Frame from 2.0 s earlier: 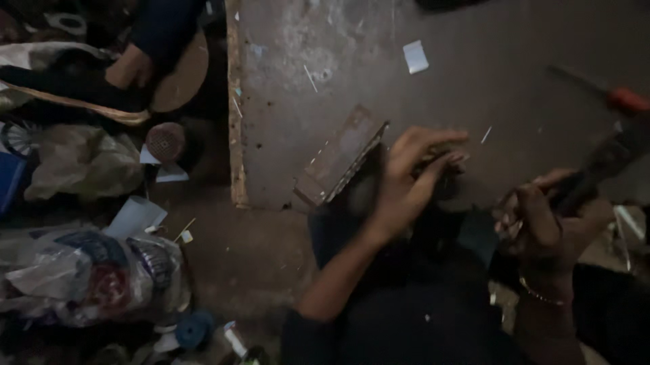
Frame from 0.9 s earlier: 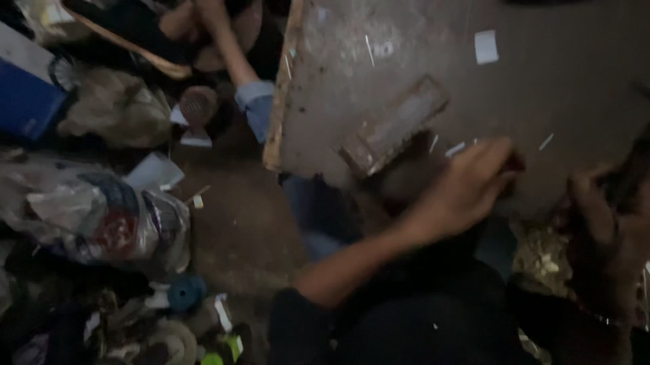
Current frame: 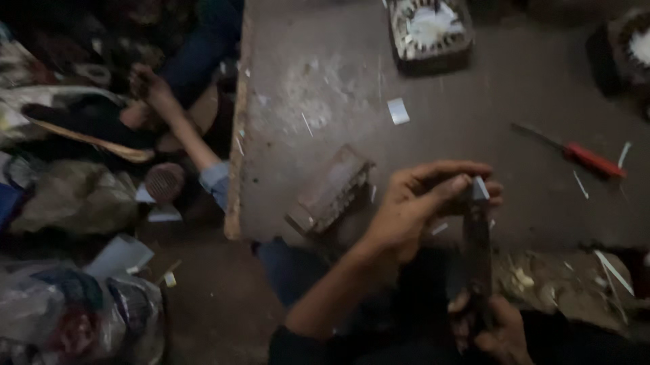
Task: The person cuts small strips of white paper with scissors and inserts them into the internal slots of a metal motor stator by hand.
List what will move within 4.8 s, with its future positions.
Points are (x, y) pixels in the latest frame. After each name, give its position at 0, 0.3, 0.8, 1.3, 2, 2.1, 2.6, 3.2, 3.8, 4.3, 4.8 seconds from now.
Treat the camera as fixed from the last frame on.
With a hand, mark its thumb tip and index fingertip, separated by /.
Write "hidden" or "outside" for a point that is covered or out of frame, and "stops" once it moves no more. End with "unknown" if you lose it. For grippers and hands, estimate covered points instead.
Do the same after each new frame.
large dark metal scissors: (479, 272) (493, 285) (497, 290) (486, 283) (477, 266) (471, 270) (479, 271) (538, 164) (508, 156) stops
small white paper piece: (480, 188) (496, 209) (504, 218) (481, 207) (446, 188) (439, 195) (451, 203) (451, 223) (450, 243) (420, 253) (421, 274)
left hand: (461, 178)/(480, 172) (479, 204)/(492, 193) (489, 212)/(499, 206) (468, 202)/(480, 193) (434, 189)/(446, 181) (433, 190)/(444, 180) (441, 199)/(450, 190) (452, 202)/(459, 192) (435, 250)/(447, 248) (408, 266)/(405, 250) (413, 277)/(410, 268)
right hand: (478, 325)/(463, 287) (489, 336)/(467, 301) (482, 332)/(471, 303) (472, 323)/(467, 309) (470, 306)/(475, 282) (466, 309)/(466, 285) (469, 319)/(472, 300) (540, 232)/(550, 191) (463, 249)/(448, 239) (438, 260)/(437, 251) (438, 270)/(432, 258)

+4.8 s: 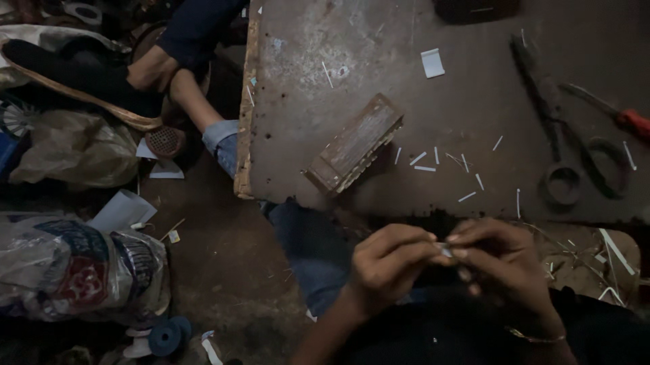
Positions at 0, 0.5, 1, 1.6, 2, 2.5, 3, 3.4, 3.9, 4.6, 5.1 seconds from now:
large dark metal scissors: (555, 122) (555, 122) (555, 122) (555, 122) (555, 122) (555, 122) (555, 122) (555, 122) (569, 159) (545, 205) (527, 246)
rusty metal motor stator: (355, 143) (355, 143) (359, 149) (363, 147) (365, 141) (365, 142) (368, 156) (362, 149) stops
small white paper piece: (444, 250) (398, 174) (395, 156) (389, 156) (392, 147) hidden hidden hidden hidden hidden hidden
small white paper piece: (433, 64) (433, 64) (433, 64) (433, 64) (433, 64) (433, 64) (433, 95) (452, 186) (452, 186) (470, 182) (498, 174)
left hand: (437, 253)/(436, 243) (315, 206)/(306, 199) (336, 117)/(349, 119) (349, 129)/(355, 127) (349, 128)/(355, 124) (347, 140)/(355, 124) (355, 144)/(357, 134) (307, 200)/(307, 190) (451, 198)/(446, 184) (468, 197)/(462, 187) (483, 183)/(489, 163)
right hand: (460, 248)/(455, 235) (421, 191)/(417, 175) (405, 179)/(399, 159) (403, 160)/(405, 153) (395, 152)/(407, 152) (403, 159)/(412, 153) (425, 142)/(430, 109) (564, 195)/(577, 188) (571, 207)/(592, 202) (543, 266)/(571, 238) (497, 287)/(485, 268)

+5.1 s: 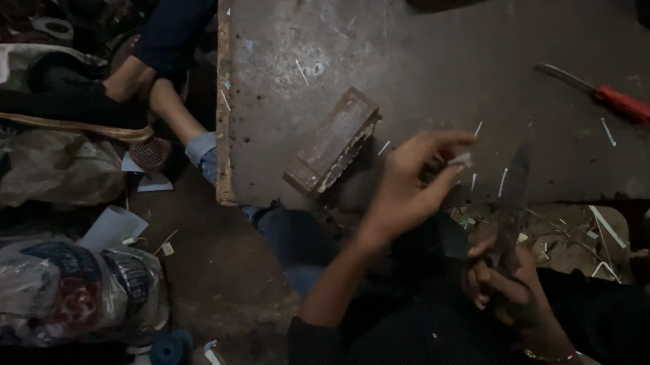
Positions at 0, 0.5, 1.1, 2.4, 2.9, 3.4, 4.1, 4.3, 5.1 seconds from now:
large dark metal scissors: (511, 228) (475, 239) (480, 246) (481, 260) (488, 265) (489, 259) (516, 137) (513, 139) (510, 147)
small white paper piece: (461, 160) (466, 150) (473, 168) (464, 183) (473, 190) (474, 190) (452, 171) (454, 169) (449, 185)
left hand: (460, 170)/(464, 149) (451, 155)/(465, 140) (465, 165)/(475, 150) (454, 178)/(463, 173) (461, 186)/(472, 179) (462, 184)/(476, 175) (448, 174)/(453, 162) (445, 179)/(452, 167) (452, 192)/(457, 188)
right hand: (486, 271)/(474, 254) (472, 294)/(449, 275) (455, 286)/(457, 273) (473, 312)/(450, 282) (491, 317)/(467, 266) (470, 310)/(467, 281) (521, 195)/(536, 138) (525, 197)/(531, 138) (477, 184)/(469, 172)

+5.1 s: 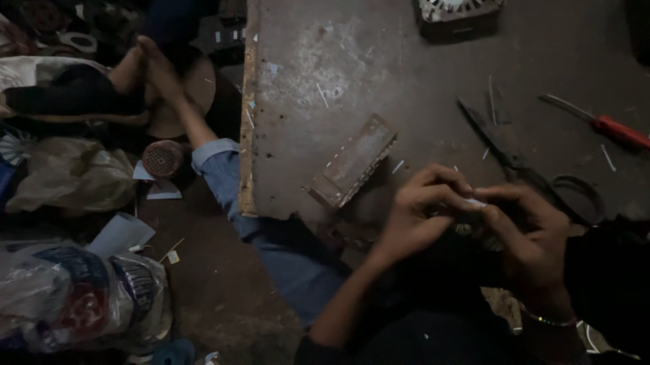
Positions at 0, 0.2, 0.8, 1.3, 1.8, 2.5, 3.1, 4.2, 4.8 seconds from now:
small white paper piece: (474, 204) (478, 212) (475, 213) (461, 207) (464, 206) (483, 223) (467, 251) (397, 185) (394, 173)
left hand: (464, 212)/(471, 209) (474, 226)/(480, 200) (491, 231)/(487, 200) (480, 216)/(476, 203) (489, 215)/(480, 204) (457, 229)/(474, 212) (454, 259)/(463, 251) (303, 224)/(298, 216) (366, 167)/(365, 134)
right hand: (487, 205)/(480, 195) (495, 206)/(491, 192) (492, 212)/(493, 196) (483, 215)/(484, 197) (484, 209)/(483, 195) (494, 227)/(494, 214) (480, 254)/(477, 240) (412, 192)/(409, 183) (403, 184)/(402, 173)

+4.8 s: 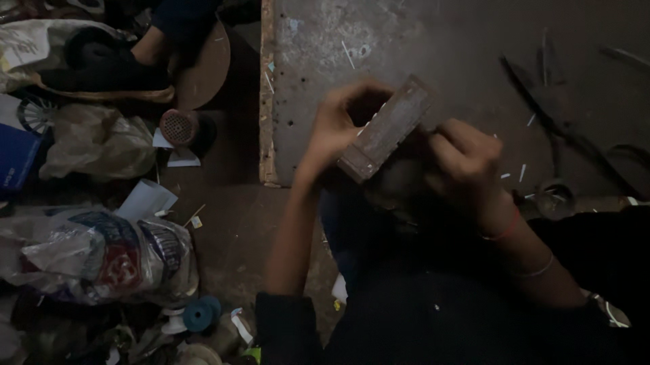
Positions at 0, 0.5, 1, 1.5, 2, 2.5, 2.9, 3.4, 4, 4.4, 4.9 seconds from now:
rusty metal motor stator: (386, 128) (389, 125) (395, 115) (388, 121) (387, 133) (397, 132) (384, 121) outside outside stops
left hand: (394, 130)/(394, 92) (385, 108)/(393, 89) (384, 108)/(392, 86) (376, 117)/(383, 95) (379, 114)/(385, 97) (350, 155)/(375, 115) (338, 105)/(353, 144) outside (353, 31)/(300, 7) (374, 123)/(352, 88) (373, 96)/(366, 78)
right hand: (434, 148)/(433, 136) (439, 129)/(445, 122) (434, 120)/(451, 125) (430, 135)/(441, 132) (429, 131)/(437, 122) (435, 130)/(438, 119) (432, 143)/(439, 130) (429, 149)/(441, 139) (430, 149)/(438, 142) (427, 182)/(430, 172) (565, 221)/(568, 210)

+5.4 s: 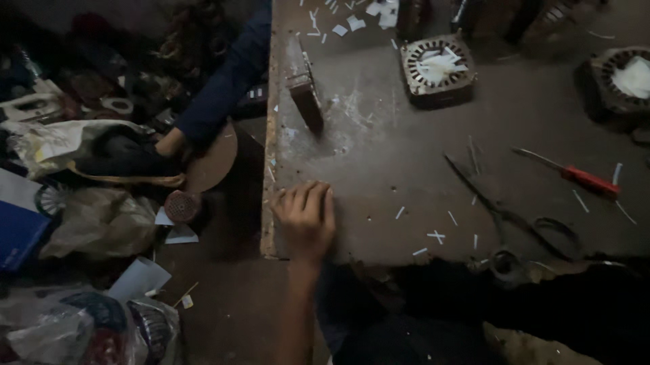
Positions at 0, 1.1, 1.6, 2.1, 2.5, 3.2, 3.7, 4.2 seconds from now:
large dark metal scissors: (497, 213) (503, 190) (554, 178) stops
left hand: (328, 191)/(325, 184) (332, 194)/(328, 187) (335, 193)/(329, 186) (336, 195)/(329, 188) (338, 208)/(335, 179) (342, 209)/(337, 181) (342, 202)/(333, 181) (342, 201)/(332, 182)
right hand: (526, 279)/(533, 266) (494, 182)/(499, 169) (605, 121)/(607, 116) (593, 75)/(609, 73) (580, 78)/(587, 75) (578, 84)/(598, 83) (583, 78)/(600, 83) (585, 75)/(595, 83)

